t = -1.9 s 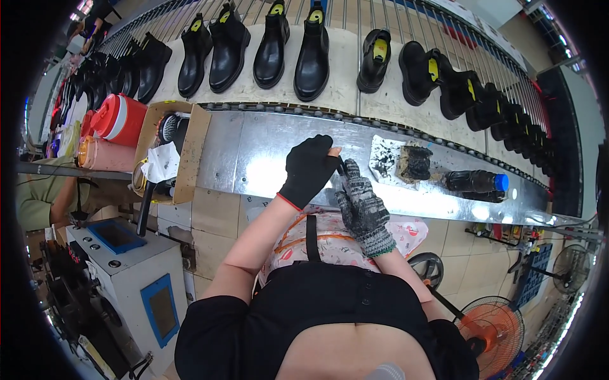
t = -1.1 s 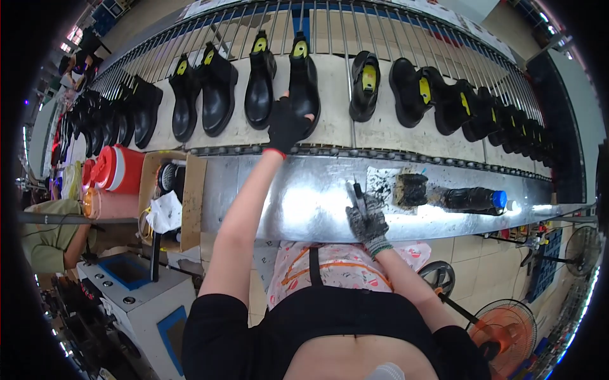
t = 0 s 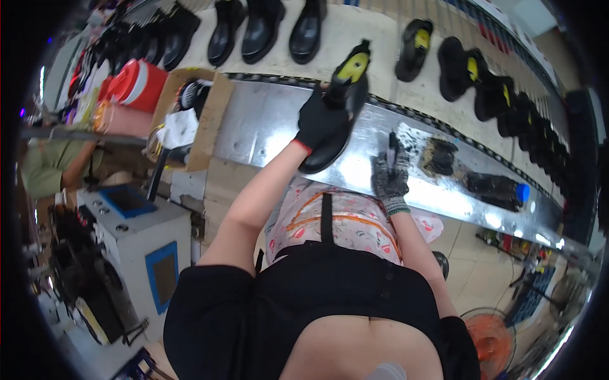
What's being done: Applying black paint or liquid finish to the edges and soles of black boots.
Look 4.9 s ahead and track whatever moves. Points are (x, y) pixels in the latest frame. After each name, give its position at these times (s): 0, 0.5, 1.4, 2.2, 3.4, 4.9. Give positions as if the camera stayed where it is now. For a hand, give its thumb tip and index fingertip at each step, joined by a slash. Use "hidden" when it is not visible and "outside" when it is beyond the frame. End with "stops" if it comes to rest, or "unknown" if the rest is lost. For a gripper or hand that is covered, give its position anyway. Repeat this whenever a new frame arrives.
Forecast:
syringe applicator with black paint: (391, 150) (408, 196) (428, 162) (414, 148) (391, 133) (360, 154)
black ankle boot: (339, 109) (336, 135) (355, 140) (358, 143) (337, 125) (306, 104)
left hand: (349, 116)/(328, 89) (334, 57)/(354, 70) (273, 141)/(340, 140) (278, 151)/(341, 146) (250, 105)/(320, 118) (234, 52)/(276, 62)
right hand: (380, 160)/(393, 140) (404, 203)/(418, 192) (427, 198)/(424, 186) (407, 216)/(416, 170) (394, 195)/(391, 156) (370, 176)/(364, 174)

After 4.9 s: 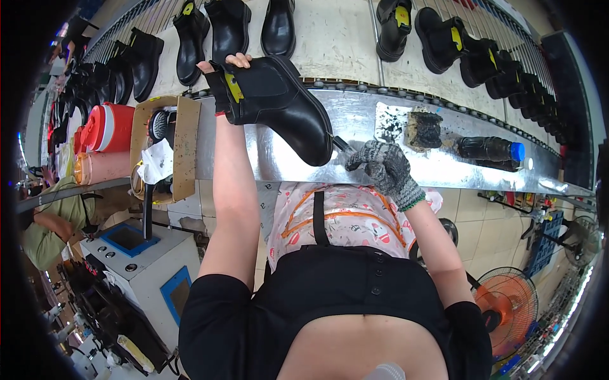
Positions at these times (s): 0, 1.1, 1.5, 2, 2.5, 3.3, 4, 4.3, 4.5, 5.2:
syringe applicator with black paint: (344, 147) (382, 144) (387, 138) (383, 142) (368, 149) (371, 182) (389, 193) (432, 179) (421, 167) (417, 161)
black ankle boot: (278, 104) (298, 106) (308, 125) (326, 143) (330, 146) (330, 146) (332, 140) (325, 143) (324, 141) (363, 23)
left hand: (192, 68)/(237, 67) (251, 65)/(236, 61) (285, 116)/(245, 108) (313, 172)/(280, 153) (314, 190)/(287, 169) (318, 202)/(312, 178) (320, 180)/(324, 162) (301, 173)/(315, 163) (301, 167)/(314, 155) (376, 22)/(356, 8)
right hand: (359, 168)/(352, 166) (384, 151)/(388, 147) (391, 143)/(395, 138) (390, 144)/(380, 148) (383, 162)/(370, 162) (389, 201)/(382, 200) (397, 240)/(392, 221) (434, 186)/(436, 169) (411, 174)/(421, 157) (403, 161)/(404, 166)

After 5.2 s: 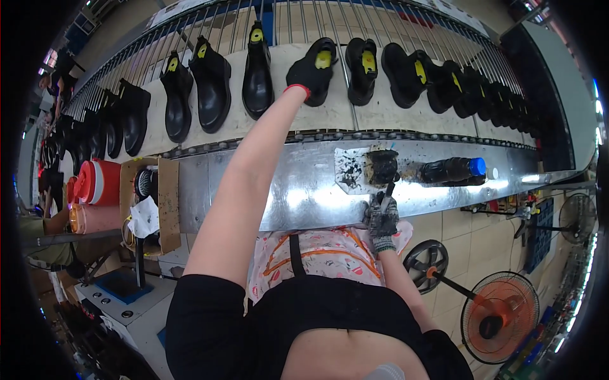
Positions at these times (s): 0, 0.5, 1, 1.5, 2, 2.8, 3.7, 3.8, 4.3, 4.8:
syringe applicator with black paint: (387, 197) (387, 207) (384, 201) (386, 196) (377, 205) (343, 171) (317, 168) (310, 168) (292, 178) (303, 193)
black ankle boot: (319, 71) (328, 80) stops
black ankle boot: (258, 76) (262, 67) (255, 92) (276, 164) (273, 180) (281, 193) (263, 180) (260, 178) (247, 169) (246, 165)
left hand: (332, 68)/(314, 55) (276, 84)/(246, 70) (268, 105)/(246, 88) (285, 196)/(262, 168) (264, 101)/(288, 123) (231, 150)/(266, 182) (207, 130)/(241, 161) (200, 127)/(234, 156) (188, 124)/(215, 143) (191, 118)/(214, 132)
right hand: (374, 199)/(376, 203) (372, 211)/(375, 208) (371, 205)/(374, 203) (373, 205)/(374, 200) (374, 213)/(384, 198) (349, 224)/(347, 196) (330, 208)/(320, 192) (322, 208)/(312, 193) (304, 202)/(296, 199) (316, 210)/(312, 210)

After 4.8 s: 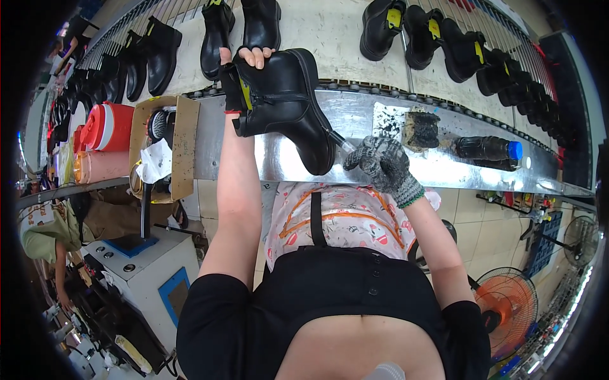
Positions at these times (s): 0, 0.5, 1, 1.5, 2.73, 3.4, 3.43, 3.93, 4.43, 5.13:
syringe applicator with black paint: (343, 143) (350, 154) (365, 153) (381, 149) (375, 159) (392, 189) (392, 189) (401, 196) (424, 157) (409, 166)
black ankle boot: (284, 104) (284, 103) (297, 103) (299, 109) (333, 149) (341, 150) (341, 150) (345, 139) (332, 91) (344, 33)
left hand: (222, 50)/(251, 65) (219, 49)/(246, 61) (250, 47)/(258, 47) (257, 63)/(238, 60) (324, 192)/(321, 171) (336, 185)/(335, 166) (336, 183)/(335, 165) (330, 163)/(338, 161) (317, 101)/(328, 102) (343, 37)/(326, 31)
right hand: (356, 164)/(349, 164) (363, 172)/(359, 173) (380, 147)/(368, 154) (387, 155)/(389, 151) (386, 173)/(378, 174) (404, 206)/(393, 206) (405, 208)/(395, 209) (411, 230)/(399, 222) (414, 172)/(425, 157) (393, 170)/(398, 162)

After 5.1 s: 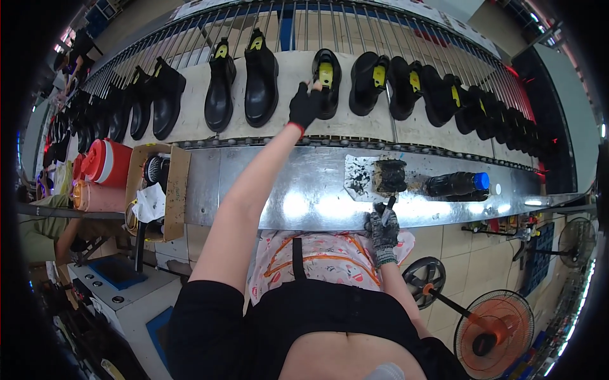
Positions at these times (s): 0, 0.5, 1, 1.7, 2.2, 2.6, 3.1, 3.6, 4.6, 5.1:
syringe applicator with black paint: (388, 210) (390, 210) (373, 215) (372, 205) (373, 204) (373, 212) (331, 199) (323, 189) (387, 219) (413, 209)
black ankle boot: (325, 84) (339, 86) stops
black ankle boot: (261, 82) (261, 82) (261, 82) (261, 82) (261, 82) (261, 82) (261, 82) (270, 90) (290, 186) (293, 192)
left hand: (324, 90)/(308, 83) (319, 184)/(316, 163) (322, 183)/(318, 163) (353, 136)/(344, 118) (357, 172)/(355, 147) (328, 200)/(331, 180) (263, 97)/(246, 88) (271, 83)/(261, 75) (274, 107)/(293, 113) (222, 156)/(282, 163)
right hand: (372, 214)/(377, 207) (374, 212)/(377, 207) (362, 222)/(363, 214) (359, 209)/(364, 207) (359, 209)/(365, 208) (358, 214)/(359, 212) (324, 208)/(326, 189) (318, 202)/(321, 188) (381, 230)/(396, 215) (404, 224)/(422, 208)

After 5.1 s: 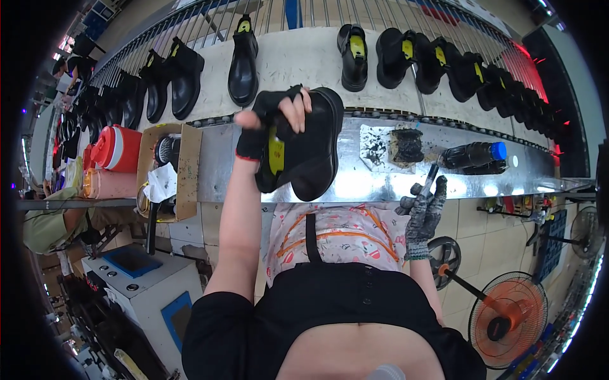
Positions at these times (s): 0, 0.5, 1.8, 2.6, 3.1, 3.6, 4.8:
syringe applicator with black paint: (430, 179) (397, 157) (350, 144) (330, 161) (334, 169) (352, 176) (362, 161)
black ankle boot: (303, 144) (312, 161) (290, 146) (270, 132) (275, 133) (283, 139) (310, 166)
left hand: (230, 122)/(293, 129) (222, 183)/(297, 171) (202, 137)/(273, 142) (194, 98)/(237, 101) (195, 94)/(236, 97) (227, 99)/(230, 96) (297, 191)/(268, 181)
right hand: (421, 194)/(439, 179) (404, 197)/(403, 179) (362, 188)/(353, 171) (336, 181)/(343, 175) (345, 178)/(341, 185) (360, 179)/(354, 174) (370, 159)/(360, 168)

